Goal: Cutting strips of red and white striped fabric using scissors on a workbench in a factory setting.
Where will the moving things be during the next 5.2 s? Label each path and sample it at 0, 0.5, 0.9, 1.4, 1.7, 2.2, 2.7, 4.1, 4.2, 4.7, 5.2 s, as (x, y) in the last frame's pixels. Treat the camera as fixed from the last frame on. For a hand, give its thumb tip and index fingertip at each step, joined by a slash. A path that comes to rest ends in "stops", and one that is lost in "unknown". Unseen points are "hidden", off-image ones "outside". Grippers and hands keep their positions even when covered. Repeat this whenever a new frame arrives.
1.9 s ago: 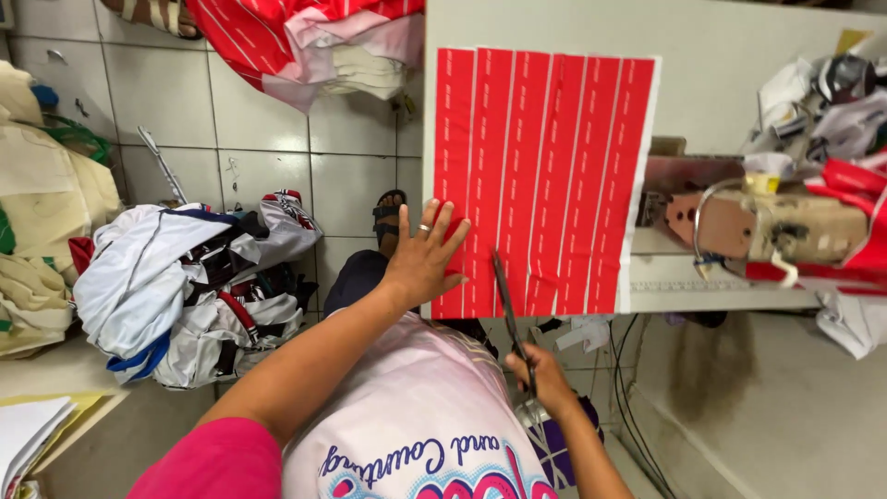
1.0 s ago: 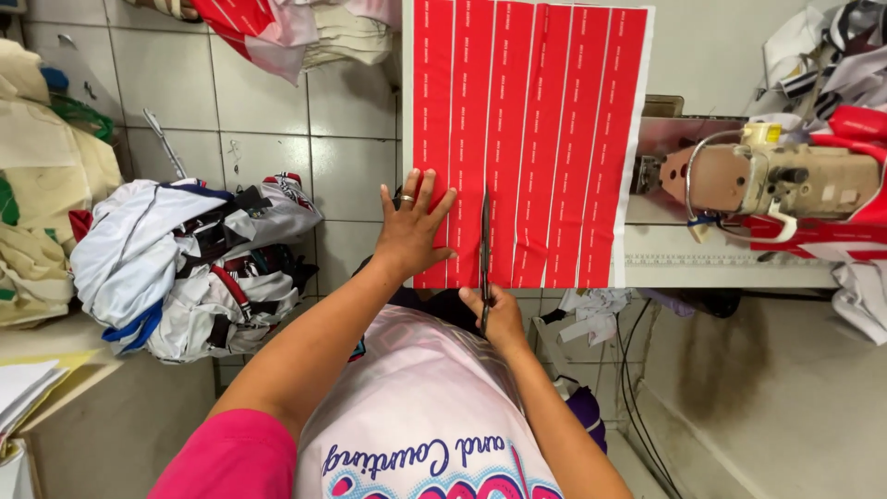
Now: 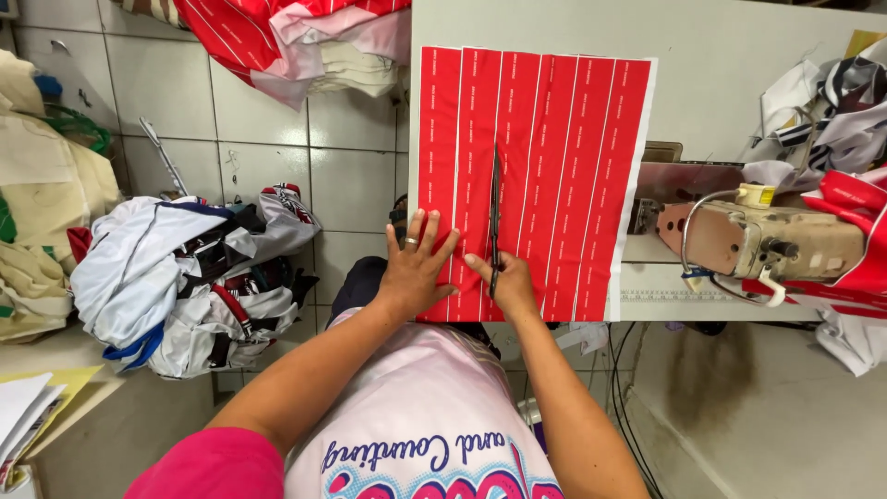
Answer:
black scissors: (495, 226) (497, 193) (503, 164) (507, 127) (537, 233) (522, 337) (520, 288) (534, 192) (537, 187) (540, 152) (555, 135)
left hand: (450, 290)/(458, 233) (451, 289)/(458, 233) (451, 289)/(458, 232) (450, 291)/(457, 234) (461, 288)/(463, 230) (482, 298)/(489, 240) stops
right hand: (468, 257)/(486, 274) (470, 223)/(487, 242) (474, 195)/(491, 217) (477, 152)/(498, 178) (526, 268)/(532, 299) (508, 361)/(517, 382) (497, 316)/(508, 331) (507, 224)/(524, 243) (506, 217)/(522, 240) (511, 181)/(525, 206) (529, 159)/(542, 186)

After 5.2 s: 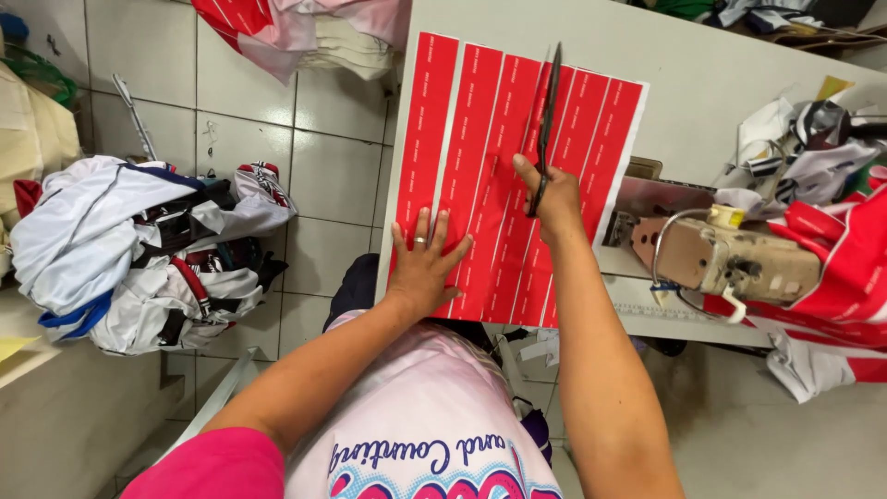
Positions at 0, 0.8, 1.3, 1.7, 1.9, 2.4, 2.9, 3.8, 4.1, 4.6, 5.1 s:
black scissors: (545, 136) (520, 316) (521, 281) (530, 260) (532, 250) (545, 213) (556, 177) (574, 291) (552, 371) (545, 378) (533, 320)
left hand: (456, 294)/(471, 239) (487, 301)/(498, 243) (489, 297)/(499, 241) (487, 297)/(497, 241) (488, 297)/(498, 242) (486, 296)/(498, 241) (484, 294)/(496, 242) (520, 291)/(529, 241) (525, 293)/(546, 232) stops
right hand: (516, 157)/(527, 185) (502, 341)/(508, 362) (496, 303)/(502, 324) (500, 283)/(509, 304) (502, 277)/(513, 296) (516, 237)/(524, 261) (527, 199)/(536, 226) (560, 324)/(562, 345) (542, 398)/(548, 416) (533, 405)/(538, 420) (512, 343)/(515, 356)

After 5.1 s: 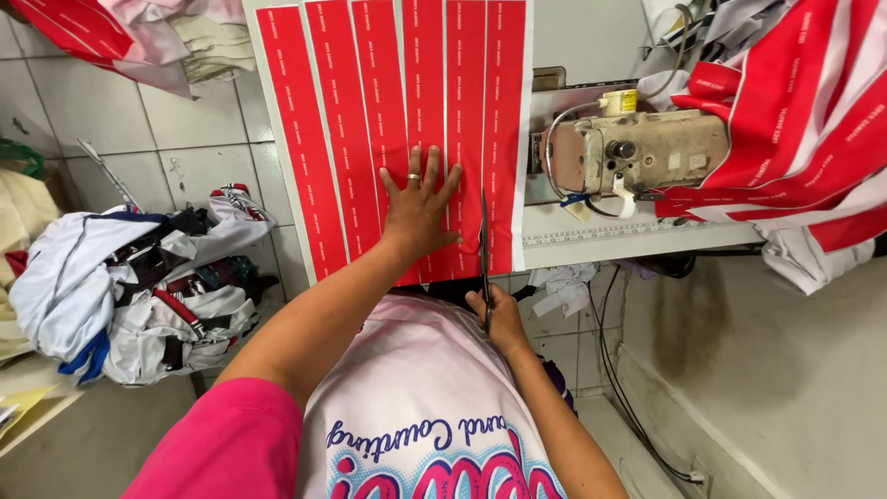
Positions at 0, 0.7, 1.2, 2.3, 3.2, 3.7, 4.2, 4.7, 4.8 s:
black scissors: (485, 266) (490, 233) (495, 205) (500, 142) (495, 83) (525, 278) (528, 330) (512, 296) (513, 294)
right hand: (467, 294)/(476, 307) (469, 263)/(482, 280) (476, 232)/(489, 252) (480, 167)/(493, 195) (465, 109)/(484, 140) (513, 307)/(522, 324) (522, 363)/(534, 375) (492, 317)/(506, 331) (493, 315)/(508, 329)

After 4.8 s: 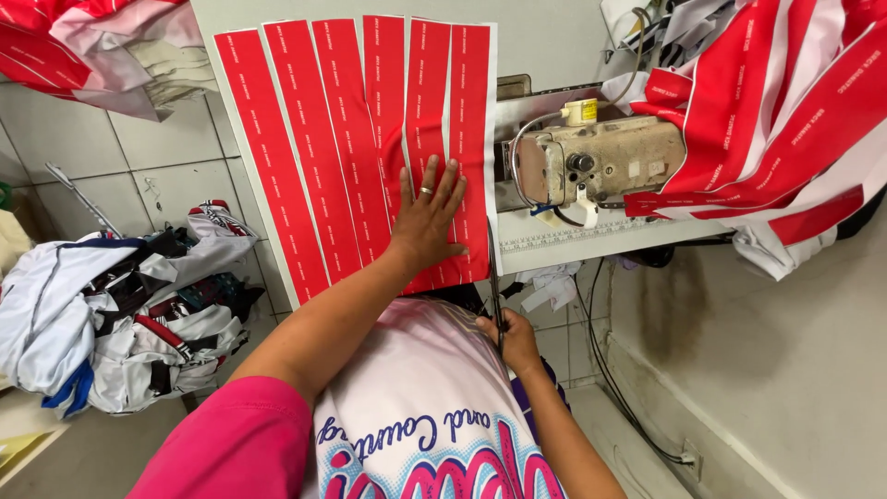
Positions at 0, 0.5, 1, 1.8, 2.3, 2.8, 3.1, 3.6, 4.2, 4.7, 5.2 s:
black scissors: (496, 298) (497, 282) (495, 280) (495, 263) (496, 248) (498, 240) (500, 232) (499, 219) (498, 190) (503, 184) (485, 285)
red and white striped fabric: (374, 159) (378, 161) (378, 163) (380, 163) (374, 159) (379, 157) (379, 158) (380, 161) (378, 162) (377, 159) (356, 162)
left hand: (463, 254)/(465, 179) (465, 259)/(468, 186) (464, 259)/(468, 187) (467, 264)/(472, 194) (475, 186)/(474, 100) (471, 205)/(469, 123) (471, 217)/(471, 138) (472, 229)/(471, 152) (469, 230)/(471, 155) (467, 218)/(466, 139) (347, 140)/(269, 82)
right hand: (477, 319)/(493, 332) (475, 307)/(494, 318) (473, 309)/(493, 324) (469, 287)/(489, 301) (472, 270)/(481, 280) (467, 268)/(489, 283) (471, 262)/(492, 277) (473, 254)/(494, 269) (470, 222)/(494, 237) (480, 223)/(499, 244) (469, 316)/(481, 327)

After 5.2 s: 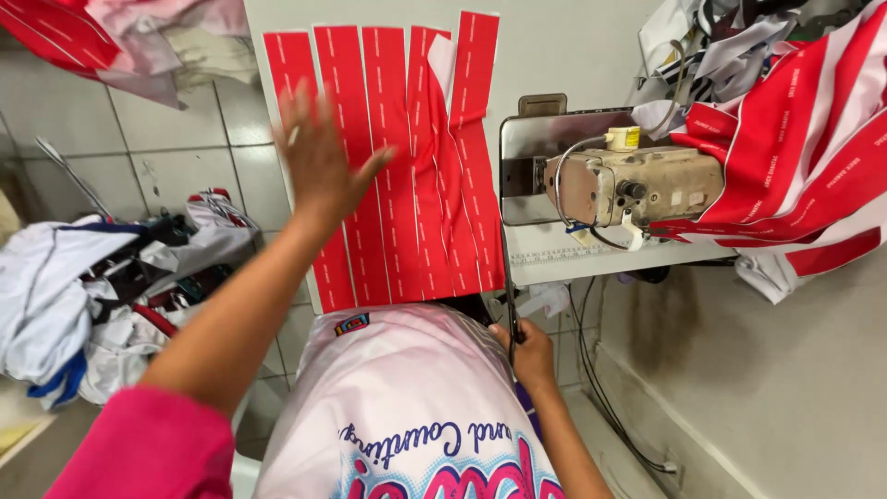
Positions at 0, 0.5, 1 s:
black scissors: (509, 298) (457, 303) (584, 363)
red and white striped fabric: (402, 173) (416, 179) (481, 257)
left hand: (395, 151)/(323, 89) (426, 219)/(416, 194) (485, 301)/(487, 289)
right hand: (492, 327)/(502, 339) (448, 334)/(472, 345) (571, 386)/(592, 402)

